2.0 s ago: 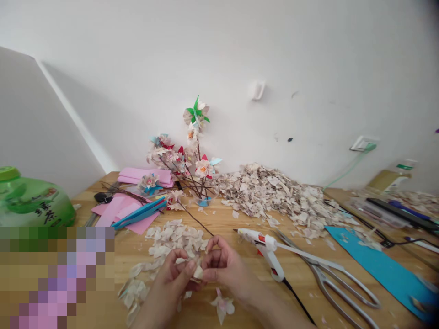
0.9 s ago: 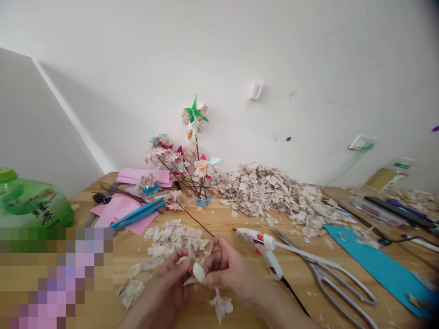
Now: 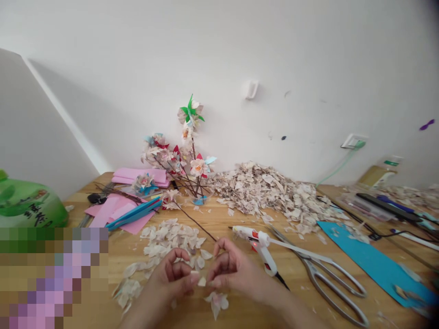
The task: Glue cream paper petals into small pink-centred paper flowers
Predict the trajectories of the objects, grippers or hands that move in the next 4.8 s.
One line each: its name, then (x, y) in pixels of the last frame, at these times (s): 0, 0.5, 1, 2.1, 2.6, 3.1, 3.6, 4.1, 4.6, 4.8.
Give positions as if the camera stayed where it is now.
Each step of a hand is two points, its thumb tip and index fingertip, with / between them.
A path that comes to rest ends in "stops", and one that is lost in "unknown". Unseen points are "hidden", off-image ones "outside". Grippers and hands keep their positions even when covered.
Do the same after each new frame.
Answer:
white hot glue gun: (258, 240) (257, 240) (253, 257) (239, 266) (239, 264) (240, 266) (242, 265) (241, 265) (240, 269) (241, 261)
cream paper petal: (196, 274) (186, 256) (184, 253) (192, 260) (192, 259) (192, 260) (192, 259) (192, 259) (192, 261) (190, 256)
left hand: (199, 272)/(188, 262) (190, 254)/(178, 246) (185, 250)/(172, 246) (187, 254)/(173, 250) stops
right hand: (212, 287)/(218, 258) (271, 260)/(267, 248) (242, 265)/(243, 264) (227, 279)/(227, 280) (228, 277)/(227, 281) (231, 280)/(232, 283) (230, 278)/(234, 284) (229, 279)/(235, 283) (229, 285)/(235, 289) (235, 273)/(234, 269)

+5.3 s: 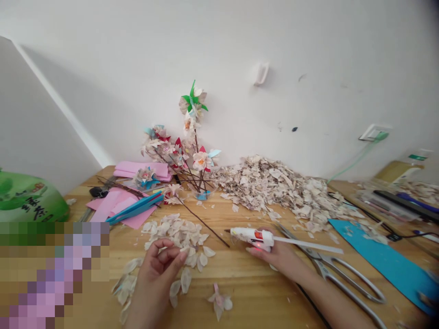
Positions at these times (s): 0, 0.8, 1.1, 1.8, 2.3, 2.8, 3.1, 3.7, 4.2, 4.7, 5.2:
small pink-centred paper flower: (219, 301) (221, 305) (225, 291) (227, 301) (226, 301) (232, 317) (231, 320) (233, 320) (231, 311) (227, 303) (227, 300)
cream paper petal: (185, 250) (185, 254) (188, 256) (190, 257) (196, 265) (211, 296) (217, 311) (221, 316) (220, 301) (216, 289) hidden
left hand: (186, 250)/(172, 246) (187, 254)/(172, 249) (190, 255)/(175, 250) (191, 256)/(176, 250) (197, 263)/(183, 256) (207, 294)/(205, 287) (211, 307)/(218, 305) (214, 310)/(219, 310) (213, 294)/(210, 268) (208, 285)/(208, 260) (206, 277)/(209, 257)
right hand: (250, 247)/(249, 238) (228, 289)/(204, 278) (227, 287)/(219, 259) (227, 298)/(223, 260) (228, 300)/(224, 261) (240, 303)/(227, 272) (241, 302)/(233, 288) (242, 304)/(233, 290) (238, 302)/(230, 269) (233, 299)/(229, 267) (230, 296)/(229, 267)

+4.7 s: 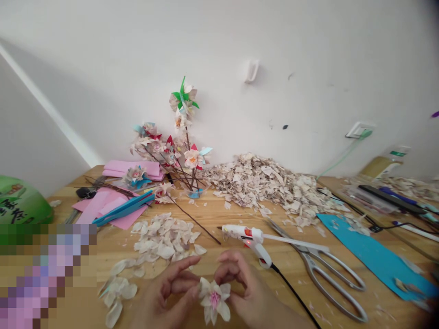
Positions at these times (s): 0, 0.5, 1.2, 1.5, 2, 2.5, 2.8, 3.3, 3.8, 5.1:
small pink-centred paper flower: (215, 300) (214, 297) (213, 278) (212, 276) (212, 275) (213, 294) (209, 298) stops
left hand: (196, 283)/(198, 258) (193, 276)/(198, 255) (183, 253)/(201, 253) (183, 255)/(199, 256) (150, 233)/(148, 224) (145, 230)/(132, 231) (130, 224)/(127, 223) (100, 221)/(115, 221) (118, 221)/(121, 220) (157, 246)/(152, 228)
right hand: (222, 295)/(217, 265) (219, 292)/(218, 264) (216, 280)/(224, 254) (216, 273)/(228, 258) (222, 276)/(221, 258) (223, 285)/(210, 262) (233, 287)/(210, 260) (220, 273)/(203, 254) (176, 261)/(169, 239) (178, 244)/(173, 225)

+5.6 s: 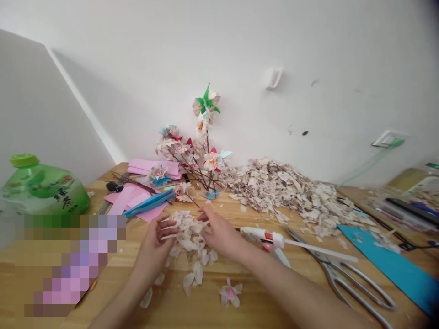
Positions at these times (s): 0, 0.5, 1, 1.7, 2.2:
left hand: (175, 237)/(171, 218) (168, 246)/(181, 225) (161, 245)/(174, 221) (167, 239)/(169, 217) (191, 242)/(183, 222)
right hand: (203, 235)/(196, 216) (209, 238)/(195, 220) (199, 236)/(184, 223) (188, 242)/(183, 222) (198, 251)/(201, 220)

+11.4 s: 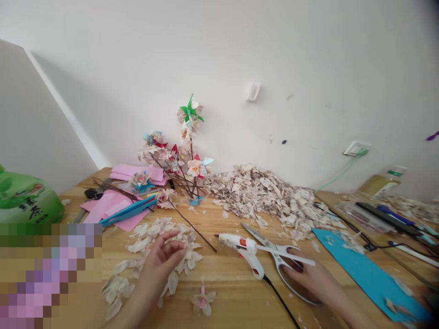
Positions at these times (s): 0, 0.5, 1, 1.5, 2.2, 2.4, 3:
white hot glue gun: (244, 246) (244, 246) (244, 246) (212, 269) (245, 240) stops
cream paper petal: (187, 249) (192, 258) (196, 265) (194, 262) (193, 264) (194, 270) (203, 297)
left hand: (188, 245)/(178, 233) (192, 253)/(183, 237) (194, 265)/(189, 248) (190, 261)/(185, 244) (191, 263)/(185, 246) (191, 269)/(187, 250) (196, 294)/(197, 264)
right hand: (285, 263)/(284, 264) (319, 248)/(324, 243) (258, 257)/(253, 244) (238, 292)/(224, 263) (243, 256)/(248, 247) (259, 279)/(270, 280) (210, 293)/(213, 282)

